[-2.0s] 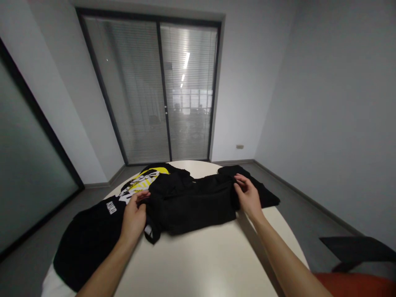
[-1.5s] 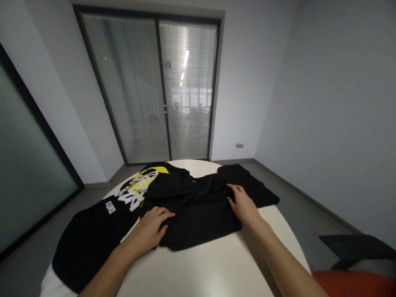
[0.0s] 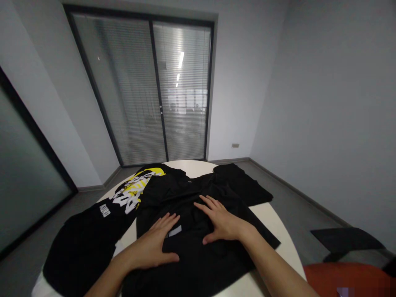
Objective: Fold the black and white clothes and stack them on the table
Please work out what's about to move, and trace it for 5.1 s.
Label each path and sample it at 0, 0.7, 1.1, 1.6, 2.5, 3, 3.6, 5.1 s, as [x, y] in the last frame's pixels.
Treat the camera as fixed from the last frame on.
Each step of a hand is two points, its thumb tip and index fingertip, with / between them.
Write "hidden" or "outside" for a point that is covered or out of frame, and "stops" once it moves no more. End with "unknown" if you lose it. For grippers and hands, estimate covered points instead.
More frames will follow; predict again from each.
black Nike T-shirt: [195, 235] [193, 243] [192, 248] [193, 241] [190, 233] [190, 225] [193, 213] hidden
left hand: [175, 258]/[183, 217] [174, 245]/[178, 237] [179, 244]/[181, 216] [173, 223]/[175, 210] [154, 189]/[154, 183] [148, 176]/[150, 174] [162, 180]/[161, 171] unknown
right hand: [206, 245]/[194, 205] [201, 276]/[199, 223] [204, 260]/[210, 239] [215, 185]/[217, 178] [217, 183]/[222, 176] [223, 171]/[217, 168] [225, 170]/[225, 164] unknown

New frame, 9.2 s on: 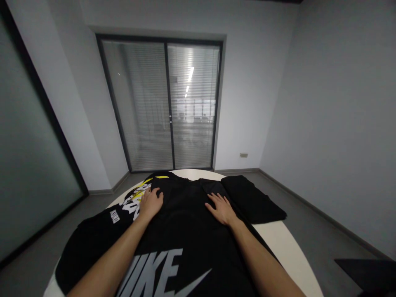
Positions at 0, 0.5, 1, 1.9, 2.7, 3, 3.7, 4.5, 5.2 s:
left hand: [161, 193]/[159, 189] [156, 196]/[156, 185] [156, 194]/[153, 183] [153, 200]/[154, 190] [167, 199]/[172, 192] [154, 199]/[157, 192] [170, 202]/[172, 192] [169, 226]/[173, 216] [176, 250]/[174, 242]
right hand: [206, 204]/[208, 196] [205, 205]/[208, 197] [205, 204]/[207, 196] [173, 240]/[173, 218] [180, 227]/[179, 213] [177, 228]/[176, 215] [175, 185]/[171, 193] [178, 186]/[177, 189] [183, 189]/[185, 188]

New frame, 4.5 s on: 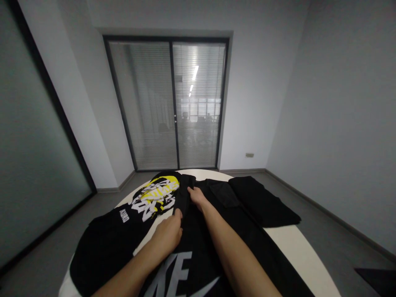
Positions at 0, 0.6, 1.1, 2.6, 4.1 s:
black Nike T-shirt: [212, 238] [214, 237] [214, 238] [221, 246] [215, 248]
left hand: [179, 228]/[182, 218] [187, 253]/[185, 244] [191, 245]/[188, 255] [220, 291]/[230, 252] unknown
right hand: [185, 187]/[184, 189] [190, 189]/[192, 189] [190, 193]/[194, 184] [213, 208]/[216, 197] [233, 204]/[229, 197]

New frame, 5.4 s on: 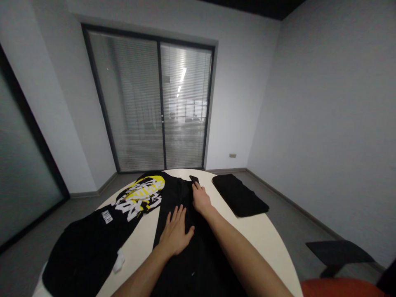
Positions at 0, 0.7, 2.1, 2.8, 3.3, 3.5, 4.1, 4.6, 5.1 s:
black Nike T-shirt: [196, 237] [194, 237] [200, 224] [201, 227] [201, 227] [200, 226] stops
left hand: [192, 227]/[186, 209] [189, 227]/[186, 216] [192, 202]/[196, 193] [185, 229]/[188, 216] [188, 237]/[191, 224] [189, 245]/[193, 226] [185, 234]/[185, 236] [182, 234]/[183, 234] [180, 260]/[183, 222]
right hand: [198, 200]/[192, 185] [190, 196]/[192, 194] [197, 200]/[199, 190] [219, 228]/[225, 225] [216, 236]/[210, 218] [218, 254]/[204, 217] [205, 231]/[197, 216] [204, 240]/[201, 212] [210, 257]/[200, 213]

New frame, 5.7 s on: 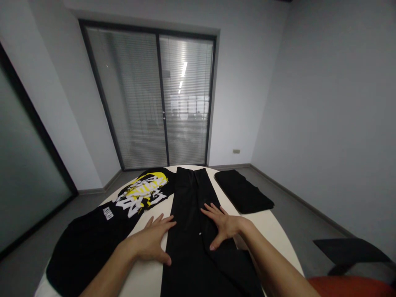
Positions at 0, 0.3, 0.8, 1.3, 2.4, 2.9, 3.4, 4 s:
left hand: [172, 267]/[177, 223] [193, 277]/[193, 224] unknown
right hand: [214, 255]/[202, 209] [214, 255]/[202, 210] [214, 257]/[202, 212] [206, 236]/[202, 203] [228, 261]/[224, 246] [219, 250]/[216, 235] [230, 276]/[210, 250] [211, 258]/[205, 249]

